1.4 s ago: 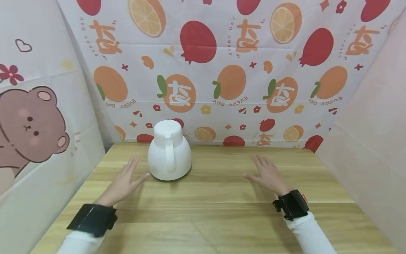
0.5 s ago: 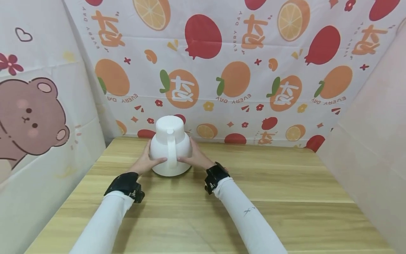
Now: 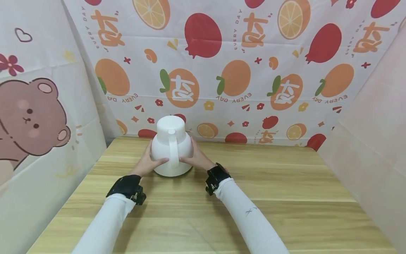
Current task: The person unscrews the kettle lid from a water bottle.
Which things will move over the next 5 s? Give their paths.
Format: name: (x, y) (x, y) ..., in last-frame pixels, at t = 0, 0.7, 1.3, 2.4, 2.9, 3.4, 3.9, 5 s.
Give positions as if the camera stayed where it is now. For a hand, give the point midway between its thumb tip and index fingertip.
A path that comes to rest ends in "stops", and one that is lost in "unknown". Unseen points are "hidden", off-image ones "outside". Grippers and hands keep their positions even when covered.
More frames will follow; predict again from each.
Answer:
white kettle body: (172, 152) (176, 156) (179, 160) (200, 175) (210, 184) (216, 187) (221, 187) (224, 187)
white kettle lid: (171, 123) (174, 127) (178, 130) (201, 145) (212, 154) (219, 156) (224, 156) (226, 156)
left hand: (148, 148) (156, 152) (157, 155) (180, 165) (190, 175) (194, 177) (200, 176) (199, 176)
right hand: (173, 146) (181, 147) (172, 158) (188, 178) (198, 192) (204, 196) (209, 195) (229, 177)

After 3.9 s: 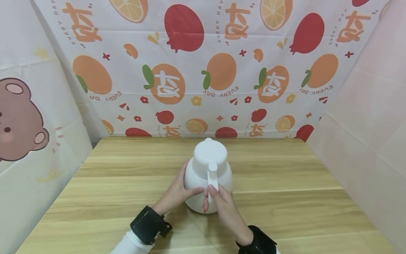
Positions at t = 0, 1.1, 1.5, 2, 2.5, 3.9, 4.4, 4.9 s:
left hand: (187, 173) (186, 173) (208, 191) stops
right hand: (196, 192) (216, 173) (199, 158) (196, 161) (198, 161) (207, 159) (201, 159) (190, 156)

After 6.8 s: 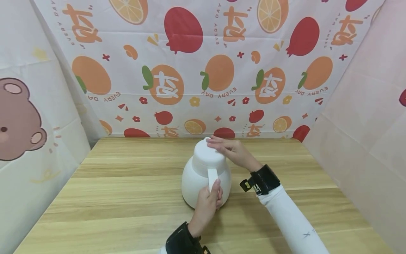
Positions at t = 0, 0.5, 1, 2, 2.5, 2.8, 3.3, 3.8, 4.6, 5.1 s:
right hand: (201, 148) (200, 144) (185, 151) (197, 159) (191, 155) (193, 157) (206, 160) (189, 156) (204, 157) (187, 159)

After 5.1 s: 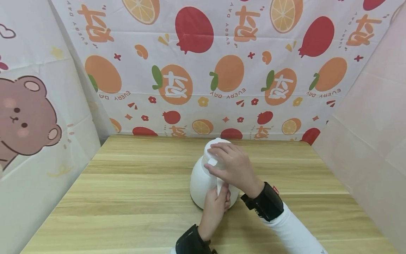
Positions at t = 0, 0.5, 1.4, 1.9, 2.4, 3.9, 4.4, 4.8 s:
right hand: (196, 160) (217, 160) (207, 159) (222, 155) (199, 159) (205, 159) (211, 159) (203, 158)

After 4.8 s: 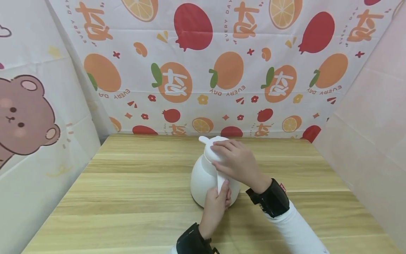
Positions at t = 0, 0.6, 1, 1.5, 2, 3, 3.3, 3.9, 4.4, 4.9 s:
right hand: (202, 156) (214, 159) (196, 153) (198, 155) (208, 159) (209, 163) (218, 163) (204, 156) (206, 155) (213, 151)

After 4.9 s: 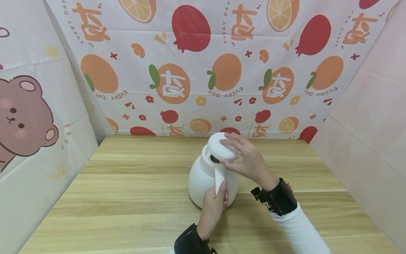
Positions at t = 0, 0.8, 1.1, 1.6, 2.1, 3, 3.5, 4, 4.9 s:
white kettle lid: (223, 146) (244, 150) (247, 152) (253, 156) (258, 162) (263, 171) (265, 175) (265, 179) (265, 185)
right hand: (211, 152) (231, 154) (235, 156) (241, 159) (246, 164) (251, 168) (253, 171) (257, 172) (259, 179)

